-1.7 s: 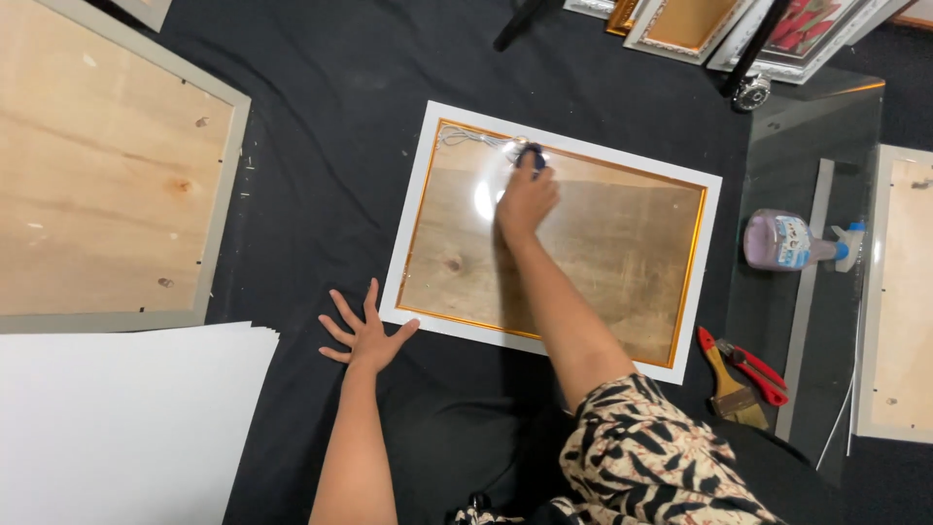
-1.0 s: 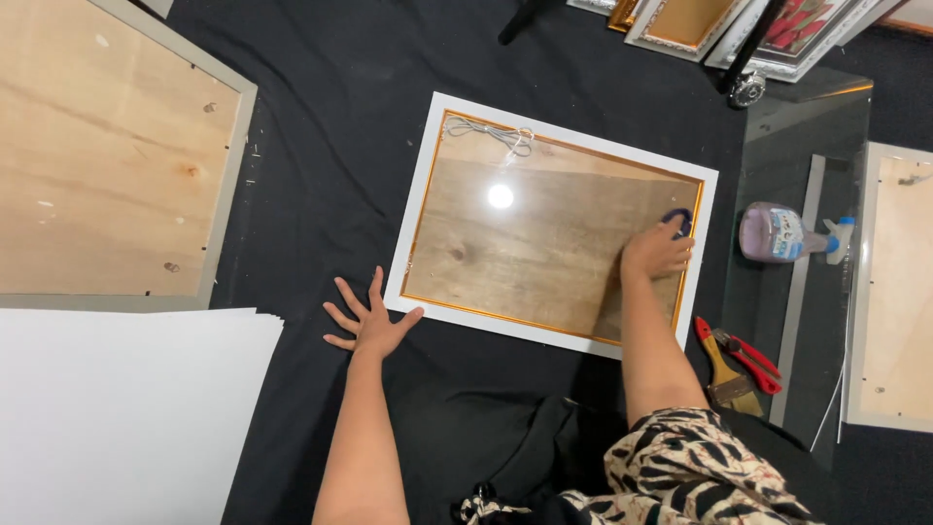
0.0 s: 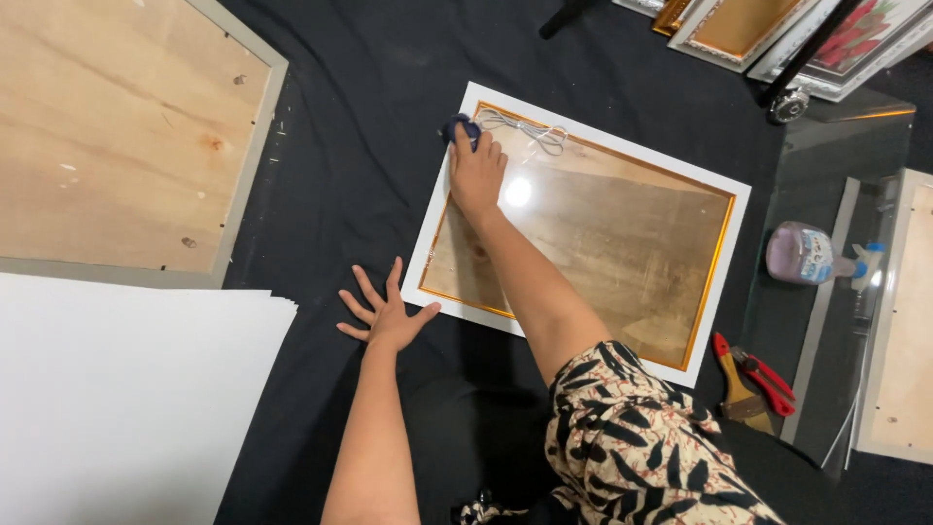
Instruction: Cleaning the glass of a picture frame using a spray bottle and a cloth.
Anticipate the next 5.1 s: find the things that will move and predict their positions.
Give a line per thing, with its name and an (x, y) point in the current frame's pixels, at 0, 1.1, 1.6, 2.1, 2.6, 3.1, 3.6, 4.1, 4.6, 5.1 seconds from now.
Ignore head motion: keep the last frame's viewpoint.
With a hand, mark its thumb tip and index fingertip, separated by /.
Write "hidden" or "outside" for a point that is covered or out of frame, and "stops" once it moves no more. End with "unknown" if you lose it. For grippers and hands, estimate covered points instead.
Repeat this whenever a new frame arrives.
dark blue cloth: (462, 133) (728, 272) (730, 246) (679, 240) (466, 217) (615, 258) (555, 262) (504, 261) (669, 322) (449, 205)
right hand: (451, 146)/(458, 126) (719, 271)/(732, 265) (716, 246)/(732, 240) (662, 243)/(681, 233) (460, 235)/(456, 215) (596, 266)/(613, 252) (548, 278)/(549, 260) (489, 276)/(499, 257) (654, 329)/(665, 317) (440, 222)/(440, 202)

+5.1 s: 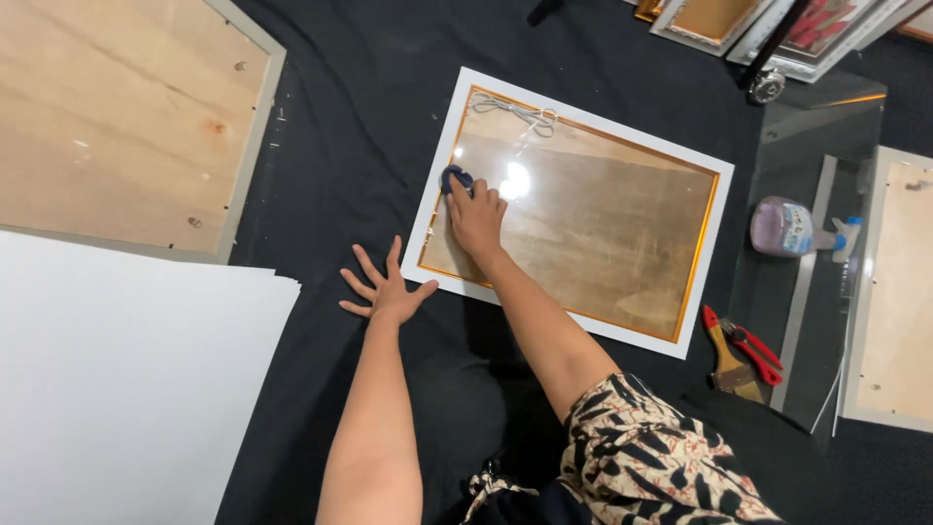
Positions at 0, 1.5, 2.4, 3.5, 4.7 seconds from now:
dark blue cloth: (456, 181) (495, 265) (594, 298) (663, 302) (426, 255)
left hand: (438, 278)/(394, 237) (412, 256)/(381, 237) (410, 264)/(372, 233) (409, 263)/(370, 233) (395, 260)/(370, 238)
right hand: (448, 196)/(448, 179) (486, 279)/(487, 261) (585, 311)/(590, 295) (647, 305)/(662, 295) (419, 271)/(418, 254)

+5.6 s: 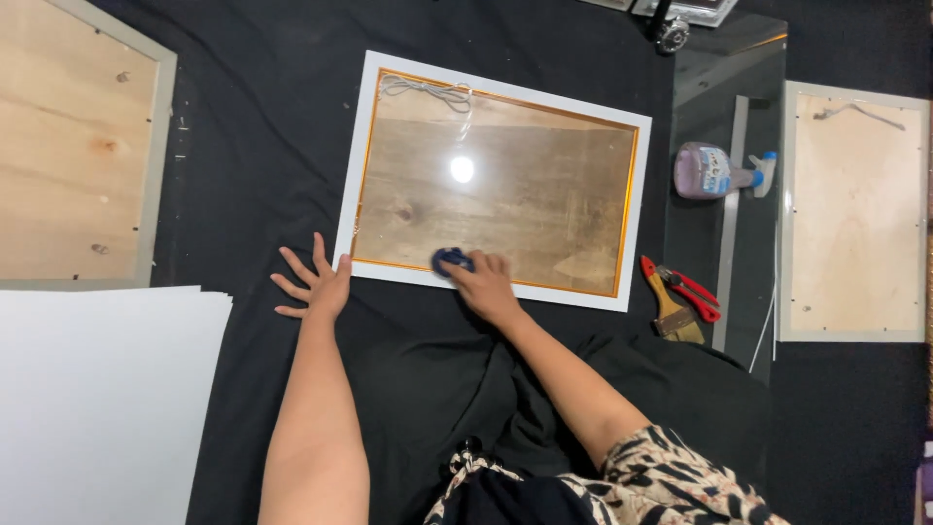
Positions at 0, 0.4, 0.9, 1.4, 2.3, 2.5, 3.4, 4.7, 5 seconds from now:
dark blue cloth: (452, 262) (613, 250) (641, 146) (644, 153) (634, 136) (539, 95) (381, 88) (464, 67) (444, 231)
left hand: (341, 253)/(313, 236) (333, 252)/(304, 234) (340, 248)/(311, 230) (343, 246)/(311, 228) (342, 241)/(313, 223) (341, 239)/(311, 222) (340, 238)/(310, 221) stops
right hand: (451, 278)/(441, 262) (598, 250)/(612, 241) (619, 145)/(641, 141) (618, 152)/(644, 142) (618, 136)/(635, 126) (523, 104)/(536, 86) (378, 108)/(375, 87) (467, 82)/(457, 64) (452, 244)/(435, 232)

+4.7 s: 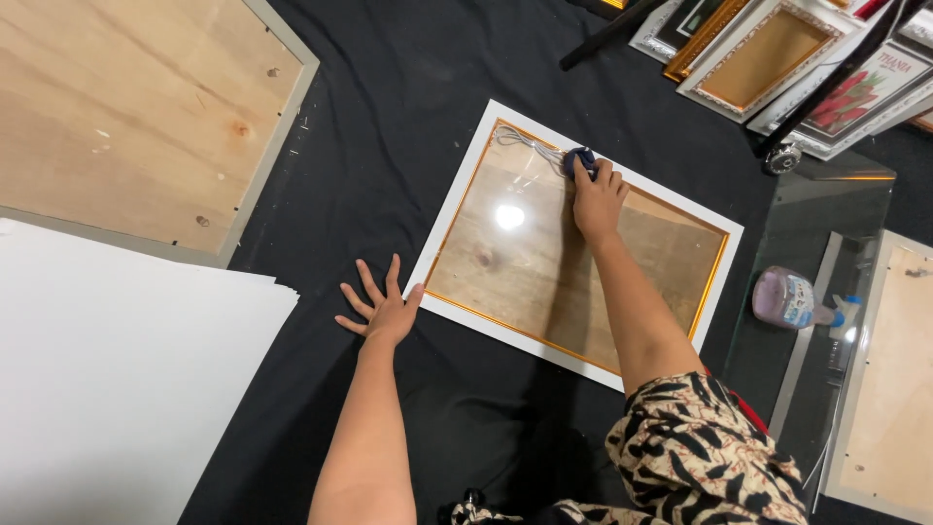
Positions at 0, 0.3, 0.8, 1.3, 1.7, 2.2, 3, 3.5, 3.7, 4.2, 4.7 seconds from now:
dark blue cloth: (579, 163) (517, 308) (597, 205) (613, 224) (584, 333) (644, 229) (658, 262) (687, 268) (696, 252) (694, 294) (676, 351)
right hand: (578, 177)/(574, 159) (522, 323)/(509, 307) (596, 216)/(591, 198) (617, 237)/(607, 219) (588, 349)/(577, 330) (641, 242)/(639, 225) (658, 283)/(654, 260) (688, 284)/(683, 263) (698, 267)/(692, 246) (698, 307)/(690, 287) (677, 369)/(672, 346)

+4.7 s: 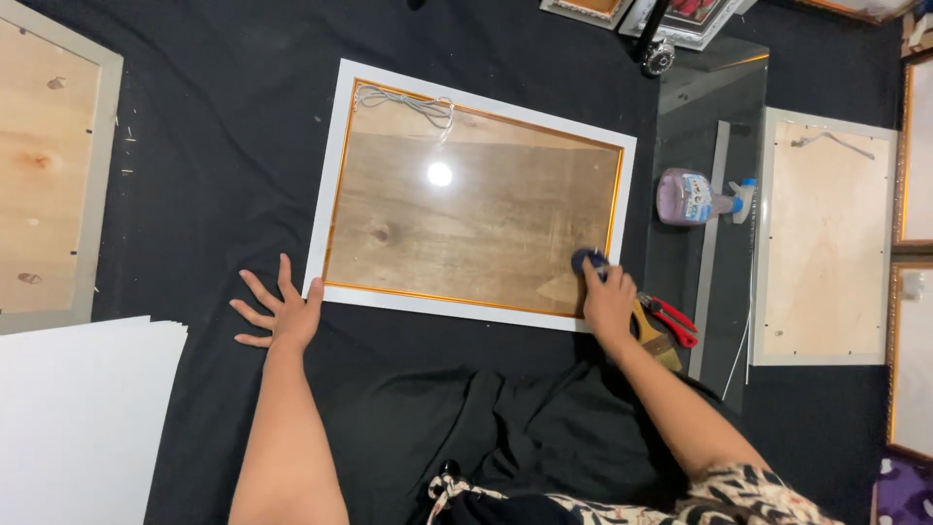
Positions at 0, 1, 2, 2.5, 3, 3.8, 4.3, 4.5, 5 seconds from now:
dark blue cloth: (589, 264) (353, 294) (587, 298) (620, 197) (608, 112) (325, 95) (327, 110) (325, 129) (319, 148)
left hand: (312, 276)/(278, 257) (288, 265)/(280, 260) (323, 277)/(268, 251) (332, 275)/(274, 248) (333, 269)/(275, 245) (327, 262)/(274, 239) (327, 262)/(275, 236) (328, 262)/(276, 235) (335, 266)/(273, 234)
right hand: (594, 280)/(584, 261) (358, 304)/(340, 293) (575, 299)/(588, 290) (606, 201)/(620, 190) (594, 112)/(610, 103) (320, 113)/(317, 91) (326, 130)/(319, 104) (330, 152)/(312, 127) (325, 166)/(308, 148)

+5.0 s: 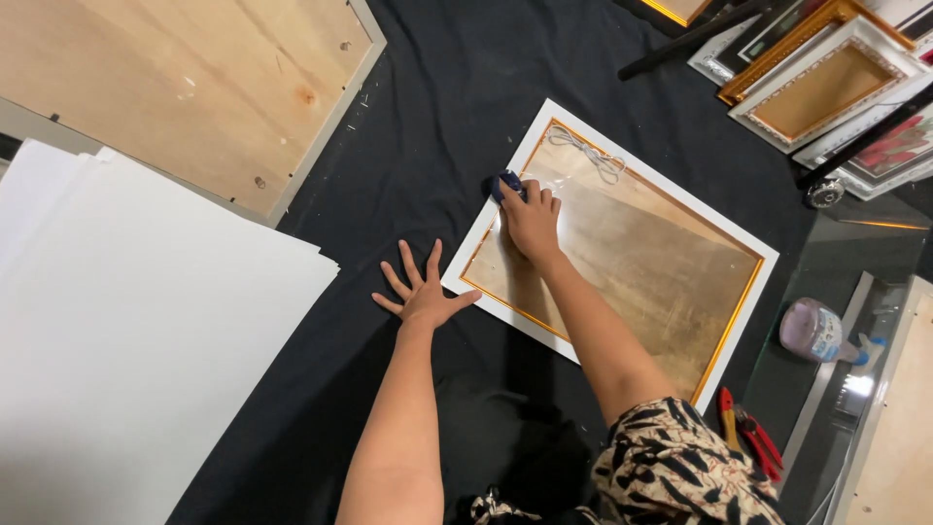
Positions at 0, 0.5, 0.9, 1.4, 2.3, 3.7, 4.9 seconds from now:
dark blue cloth: (507, 187) (456, 259) (673, 350) (616, 343) (483, 307) (457, 328) (675, 435)
left hand: (478, 292)/(436, 241) (460, 310)/(436, 241) (478, 302)/(435, 248) (449, 302)/(422, 270) (493, 316)/(494, 306) (448, 341)/(466, 330) (684, 457)/(688, 460)
right hand: (505, 203)/(498, 183) (454, 275)/(447, 254) (660, 349)/(676, 344) (606, 352)/(615, 336) (662, 414)/(681, 392) (663, 406)/(683, 391) (757, 438)/(719, 407)

